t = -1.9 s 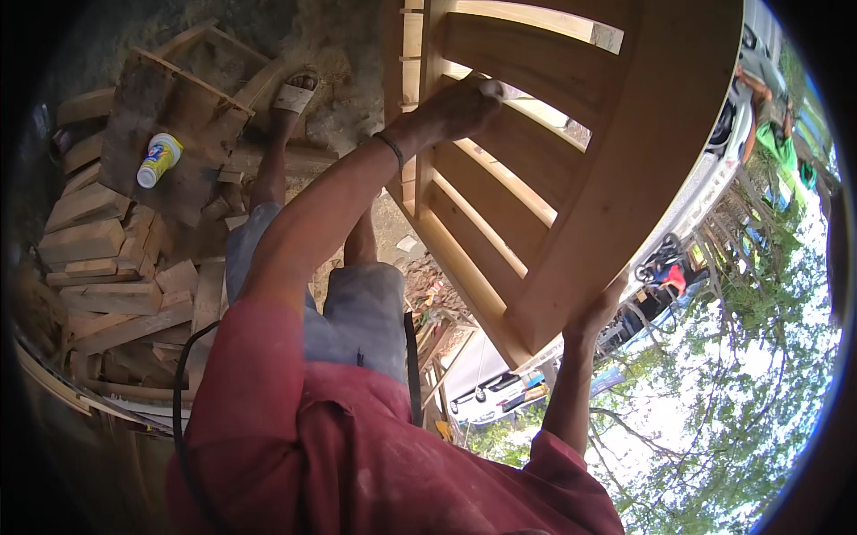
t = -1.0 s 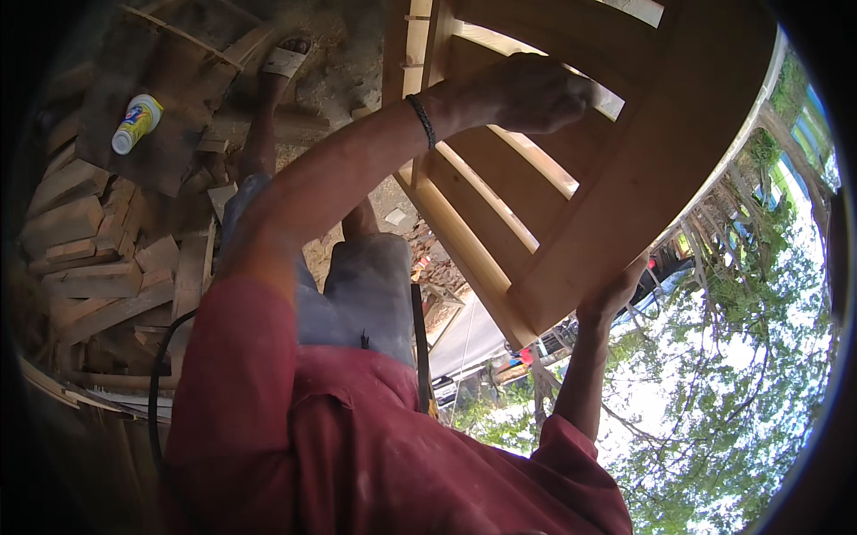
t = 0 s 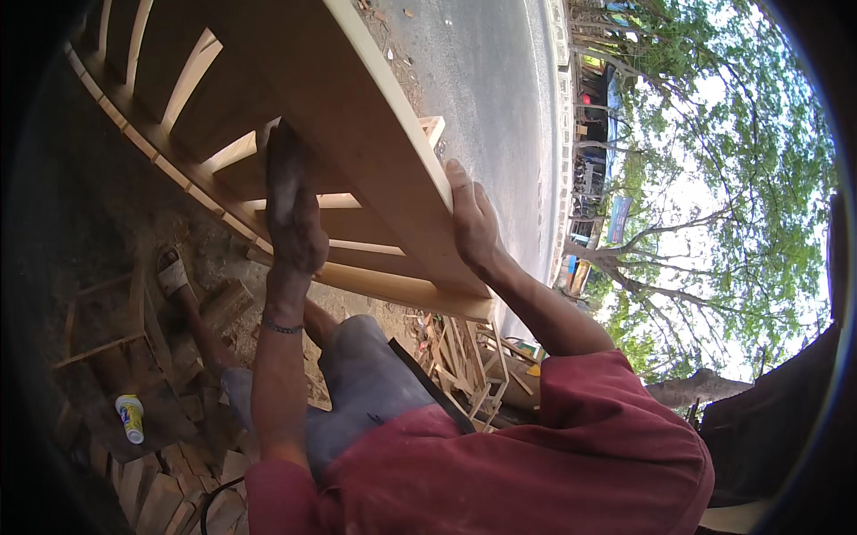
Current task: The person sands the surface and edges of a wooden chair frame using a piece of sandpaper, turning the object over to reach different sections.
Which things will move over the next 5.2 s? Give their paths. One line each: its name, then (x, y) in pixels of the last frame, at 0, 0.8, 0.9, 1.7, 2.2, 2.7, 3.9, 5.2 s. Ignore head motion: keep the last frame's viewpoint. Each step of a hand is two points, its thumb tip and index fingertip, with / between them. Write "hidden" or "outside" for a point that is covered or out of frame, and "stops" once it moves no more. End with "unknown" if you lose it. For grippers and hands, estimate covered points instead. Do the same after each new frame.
folded piece of sandpaper: (274, 134) (298, 206) (324, 208) (326, 210) (255, 204) (254, 205) (352, 212) (361, 213)
left hand: (320, 179)/(314, 134) (310, 209)/(310, 194) (329, 223)/(332, 203) (322, 237)/(324, 214) (254, 208)/(256, 195) (255, 209)/(256, 192) (359, 228)/(363, 201) (364, 231)/(379, 200)
right hand: (458, 159)/(428, 190) (449, 169)/(421, 213) (449, 172)/(425, 215) (448, 180)/(425, 223) (427, 165)/(404, 212) (425, 167)/(401, 212) (465, 177)/(444, 176) (465, 176)/(449, 178)

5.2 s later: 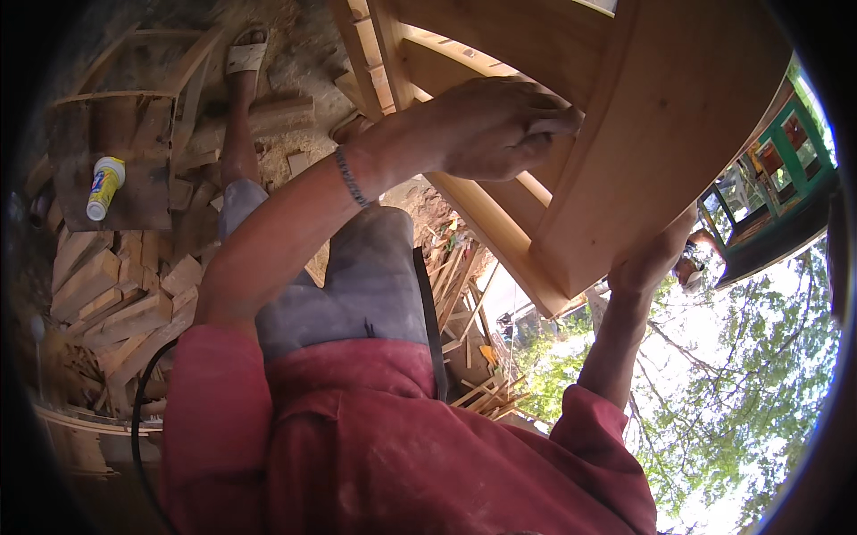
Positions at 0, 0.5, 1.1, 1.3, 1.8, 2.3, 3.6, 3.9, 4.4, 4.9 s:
folded piece of sandpaper: (553, 124) (567, 135) (503, 85) (562, 142) (556, 125) (477, 68) (388, 142) (465, 148) (519, 183) (479, 146)
left hand: (544, 144)/(578, 128) (553, 150)/(563, 142) (503, 113)/(527, 93) (554, 165)/(569, 133) (525, 143)/(564, 121) (467, 80)/(487, 67) (384, 165)/(404, 126) (460, 187)/(483, 146) (501, 208)/(535, 178) (479, 175)/(496, 157)
right hand: (676, 188)/(651, 171) (674, 195)/(655, 177) (676, 208)/(662, 186) (676, 211)/(665, 189) (671, 214)/(666, 195) (667, 204)/(651, 191) (671, 208)/(656, 192) (688, 205)/(674, 183) (687, 187)/(672, 155) (696, 203)/(686, 163)

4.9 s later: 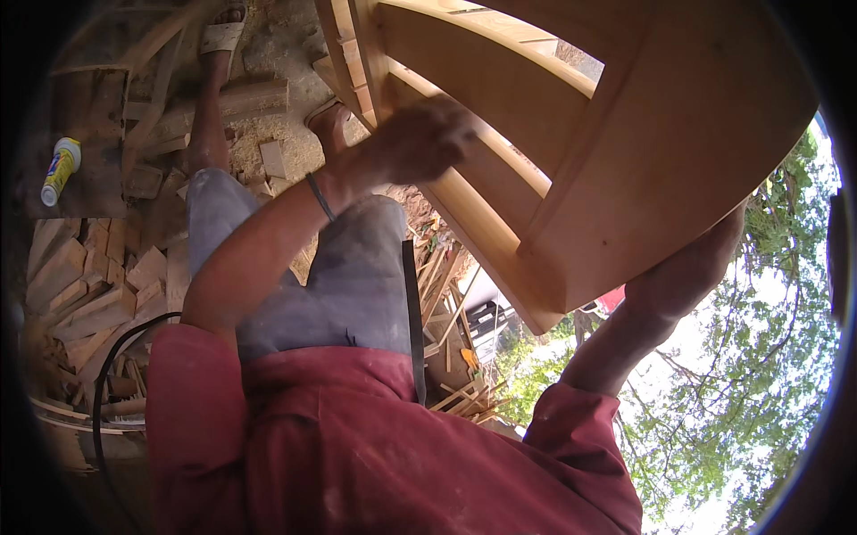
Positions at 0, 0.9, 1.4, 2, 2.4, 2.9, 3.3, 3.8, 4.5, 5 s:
folded piece of sandpaper: (463, 126) (509, 164) (461, 127) (407, 88) (399, 81) (382, 117) (388, 85) (443, 109) (431, 109) (424, 98)
left hand: (462, 159)/(483, 140) (503, 211)/(525, 177) (439, 151)/(465, 113) (380, 99)/(416, 74) (383, 93)/(414, 70) (350, 141)/(383, 104) (365, 111)/(373, 82) (418, 112)/(450, 99) (412, 116)/(433, 97) (427, 121)/(446, 108)
right hand: (728, 200)/(711, 154) (745, 235)/(725, 167) (740, 234)/(722, 167) (722, 244)/(721, 192) (722, 242)/(718, 191) (720, 249)/(714, 199) (721, 255)/(713, 211) (710, 222)/(728, 203) (703, 214)/(713, 208) (706, 202)/(716, 195)

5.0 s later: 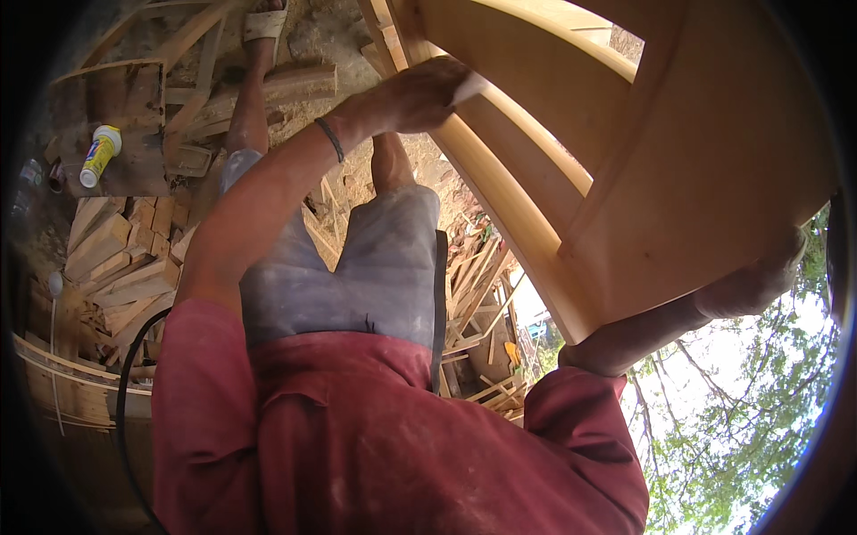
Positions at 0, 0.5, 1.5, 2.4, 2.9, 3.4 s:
folded piece of sandpaper: (465, 86) (507, 126) (463, 154) (446, 133) (487, 173) (499, 197)
left hand: (468, 110)/(488, 97) (496, 153)/(526, 122) (459, 194)/(490, 142) (467, 161)/(488, 123) (490, 186)/(510, 149) (497, 201)/(525, 165)
right hand: (760, 215)/(770, 208) (750, 202)/(758, 191) (765, 195)/(775, 177) (766, 192)/(777, 173) (774, 190)/(785, 172) (770, 182)/(783, 165)

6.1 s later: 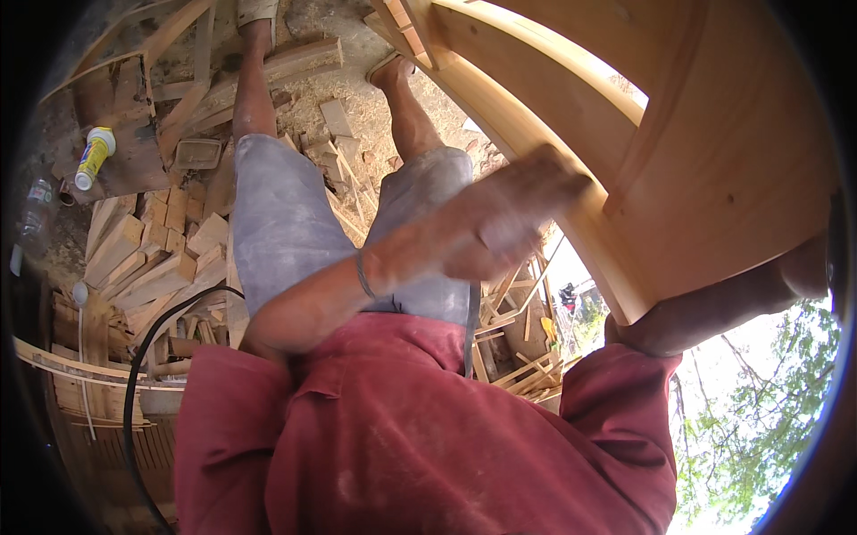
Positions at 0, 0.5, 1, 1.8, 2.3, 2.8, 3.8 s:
folded piece of sandpaper: (542, 207) (602, 309) (606, 283) (595, 226) (526, 146) (596, 247) (552, 189)
left hand: (527, 216)/(575, 169) (573, 311)/(631, 272) (600, 298)/(637, 269) (584, 259)/(594, 230) (538, 197)/(546, 145) (576, 265)/(594, 222) (551, 215)/(578, 172)

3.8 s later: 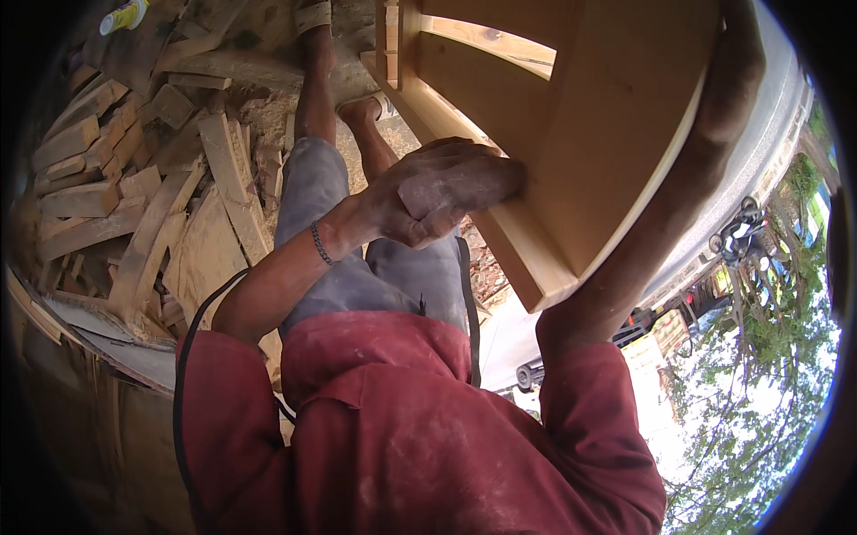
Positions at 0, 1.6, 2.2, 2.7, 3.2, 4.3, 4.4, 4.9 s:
folded piece of sandpaper: (466, 186) (428, 115) (417, 102) (456, 144) (466, 169) (415, 98) (418, 98) (429, 100)
left hand: (461, 214)/(495, 171) (422, 125)/(450, 111) (422, 125)/(441, 111) (453, 154)/(480, 133) (461, 176)/(493, 154) (414, 100)/(429, 91) (420, 107)/(435, 98) (445, 140)/(474, 97)
right hand: (712, 3)/outside outside outside outside outside outside outside outside

